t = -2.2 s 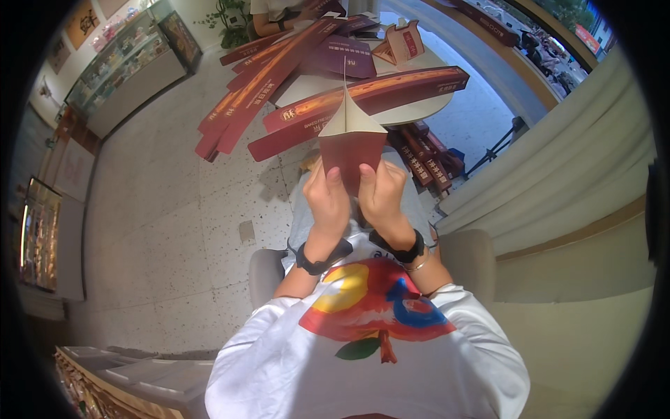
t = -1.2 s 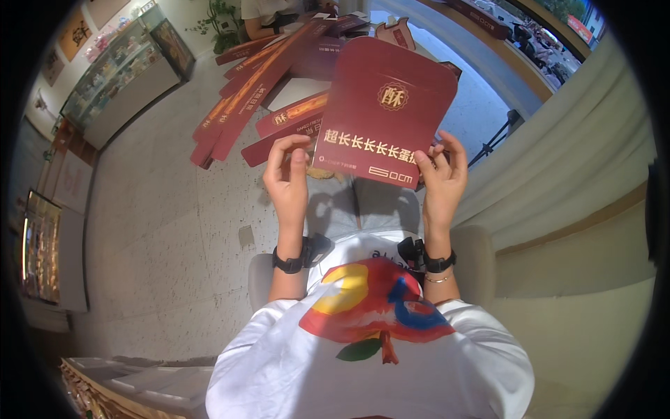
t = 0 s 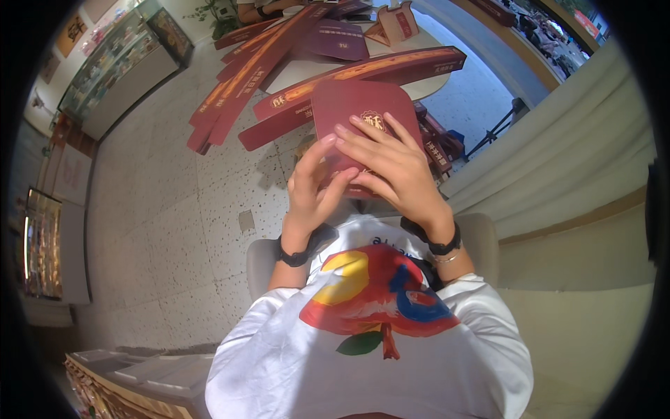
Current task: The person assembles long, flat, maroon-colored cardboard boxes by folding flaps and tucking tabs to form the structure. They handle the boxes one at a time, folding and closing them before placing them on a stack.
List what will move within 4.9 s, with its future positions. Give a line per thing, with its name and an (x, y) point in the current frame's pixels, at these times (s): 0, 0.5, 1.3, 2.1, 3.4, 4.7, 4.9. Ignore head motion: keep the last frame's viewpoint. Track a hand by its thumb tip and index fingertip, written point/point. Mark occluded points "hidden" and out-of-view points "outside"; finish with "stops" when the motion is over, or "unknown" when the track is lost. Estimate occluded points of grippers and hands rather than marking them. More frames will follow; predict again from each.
maroon cardboard sleeve with rounded handle: (366, 136) (358, 136) (367, 129) (363, 135) (339, 163) (365, 159) (362, 153)
left hand: (349, 172)/(326, 133) (344, 169)/(338, 161) (336, 163)/(323, 145) (338, 169)/(336, 160) (265, 147)/(261, 103) (339, 174)/(313, 118) (333, 165)/(327, 138)
right hand: (354, 179)/(341, 139) (364, 178)/(359, 141) (394, 166)/(392, 141) (396, 169)/(392, 146) (398, 169)/(374, 148) (397, 172)/(399, 119) (396, 169)/(391, 130)

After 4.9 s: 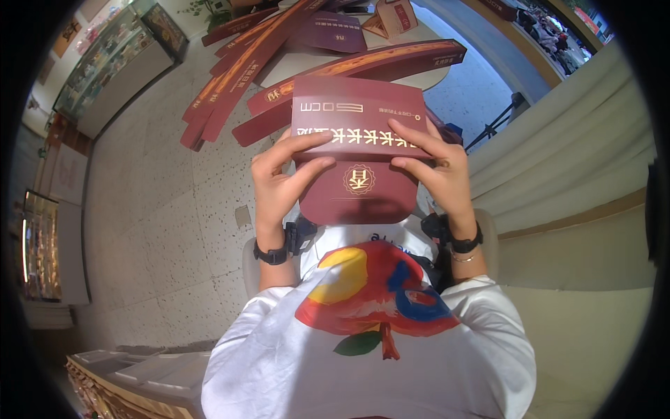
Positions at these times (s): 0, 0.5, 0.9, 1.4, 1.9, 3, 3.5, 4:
maroon cardboard sleeve with rounded handle: (359, 149) (373, 148) (367, 154) (369, 167) (367, 186) (385, 150) (378, 157) (372, 163)
left hand: (329, 161)/(323, 133) (341, 162)/(340, 147) (342, 161)/(339, 147) (342, 191)/(347, 168) (306, 228)/(322, 191) (352, 177)/(311, 91) (351, 147)/(327, 107) (285, 148)/(339, 117)
right hand: (395, 165)/(390, 125) (401, 158)/(408, 113) (389, 171)/(378, 150) (409, 170)/(394, 151) (420, 223)/(411, 144) (427, 131)/(385, 121) (426, 154)/(427, 138) (402, 164)/(400, 155)

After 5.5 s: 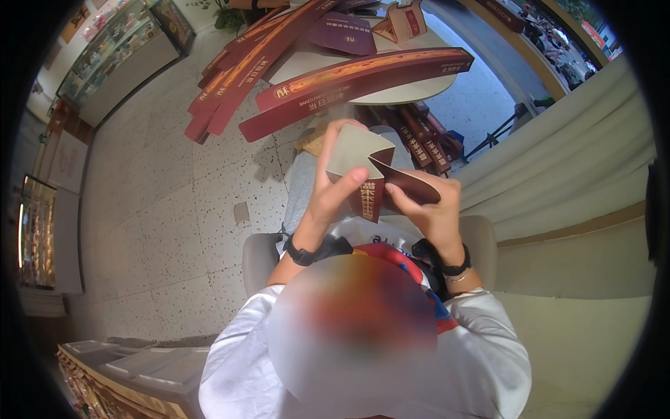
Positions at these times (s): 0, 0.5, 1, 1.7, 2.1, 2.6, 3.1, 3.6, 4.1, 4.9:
maroon cardboard sleeve with rounded handle: (375, 176) (367, 160) (400, 188) (412, 173) (424, 160) (478, 110) (499, 104) (495, 101) (487, 95) (461, 87)
long maroon box with orange pastry picture: (358, 80) (358, 80) (358, 80) (358, 80) (358, 80) (358, 80) (373, 71) (362, 67) (344, 46) (319, 63)
left hand: (365, 173)/(360, 126) (335, 164)/(321, 116) (360, 206)/(357, 121) (375, 158)/(363, 129) (392, 162)/(385, 127) (444, 104)/(434, 76) (354, 77)/(372, 52) (364, 69)/(355, 48) (307, 30)/(309, 29) (328, 80)/(342, 42)
right hand: (393, 187)/(391, 170) (423, 178)/(433, 136) (433, 186)/(436, 187) (437, 176)/(432, 164) (445, 163)/(441, 153) (486, 125)/(482, 118) (508, 115)/(502, 111) (505, 112)/(501, 110) (499, 106)/(495, 100) (474, 95)/(470, 94)

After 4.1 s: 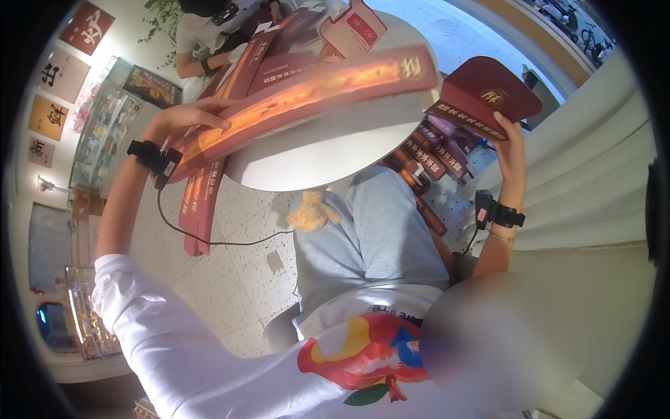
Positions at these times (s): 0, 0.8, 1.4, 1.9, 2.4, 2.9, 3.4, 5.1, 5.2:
maroon cardboard sleeve with rounded handle: (482, 101) (447, 99) (440, 111) (430, 132) (434, 130) (438, 138) (447, 137) (428, 123) (425, 118)
long maroon box with orange pastry picture: (288, 107) (272, 138) (273, 135) (268, 149) (279, 138) (280, 138) (283, 138) (296, 143) (296, 142)
left hand: (231, 124)/(241, 107) (285, 157)/(282, 105) (266, 152)/(283, 114) (277, 142)/(287, 125) (324, 153)/(323, 111) (342, 153)/(340, 111) (350, 150)/(347, 104) (362, 150)/(366, 111) (362, 148)/(366, 111)
right hand: (500, 114)/(494, 102) (465, 108)/(461, 103) (455, 118)/(452, 113) (449, 132)/(448, 117) (452, 132)/(452, 126) (453, 144)/(454, 126) (461, 143)/(462, 130) (449, 126)/(445, 118) (448, 125)/(443, 117)

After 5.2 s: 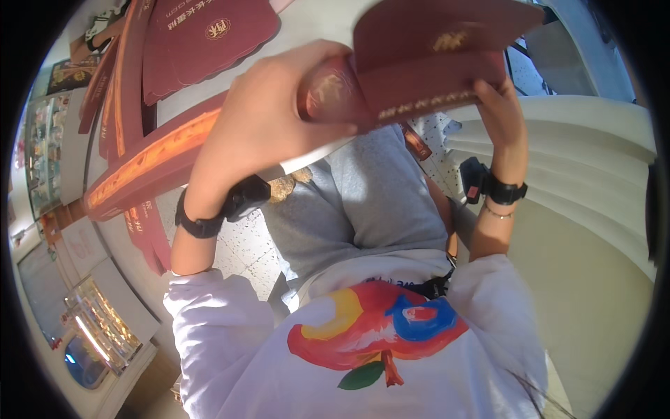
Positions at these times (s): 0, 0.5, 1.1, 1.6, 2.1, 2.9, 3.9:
maroon cardboard sleeve with rounded handle: (434, 58) (410, 61) (418, 69) (425, 72) (454, 88) (475, 169) (443, 94)
long maroon box with orange pastry picture: (225, 128) (213, 135) (217, 138) (211, 138) (228, 143) (244, 154) (243, 131)
left hand: (338, 125)/(339, 56) (319, 125)/(336, 64) (325, 109)/(341, 44) (335, 117)/(333, 45) (352, 128)/(372, 71) (379, 169)/(398, 189) (359, 128)/(368, 54)
right hand: (473, 79)/(461, 59) (455, 81)/(441, 61) (456, 100)/(442, 64) (461, 101)/(455, 76) (483, 91)/(468, 66) (496, 129)/(481, 101) (488, 110)/(477, 76)

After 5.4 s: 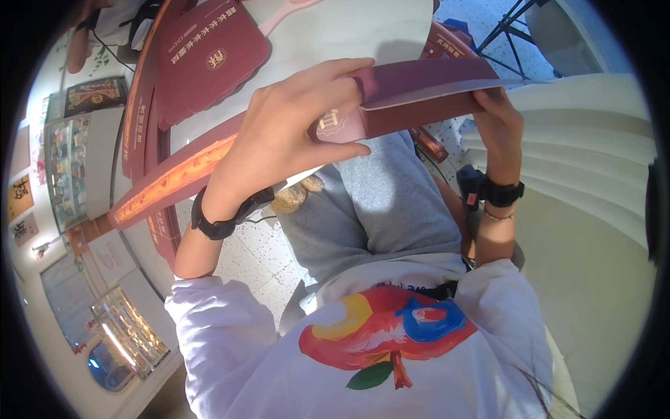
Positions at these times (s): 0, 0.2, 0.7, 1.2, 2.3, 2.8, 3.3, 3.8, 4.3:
maroon cardboard sleeve with rounded handle: (431, 94) (427, 93) (428, 98) (427, 98) (441, 105) (374, 112) (410, 82) (420, 86) (418, 81)
long maroon box with orange pastry picture: (236, 152) (239, 150) (239, 155) (238, 158) (255, 166) (252, 162) (258, 145) (233, 158) (231, 159)
left hand: (358, 145)/(340, 109) (358, 148)/(319, 127) (346, 153)/(343, 81) (348, 152)/(343, 80) (302, 174)/(279, 117) (307, 172)/(283, 98) (230, 189)/(201, 146) (237, 183)/(210, 137) (238, 180)/(207, 138)
right hand: (481, 92)/(465, 60) (481, 89)/(466, 58) (476, 94)/(462, 65) (480, 96)/(466, 68) (529, 97)/(476, 39) (432, 94)/(427, 36) (462, 64)/(444, 15) (438, 82)/(422, 52) (427, 66)/(422, 45)

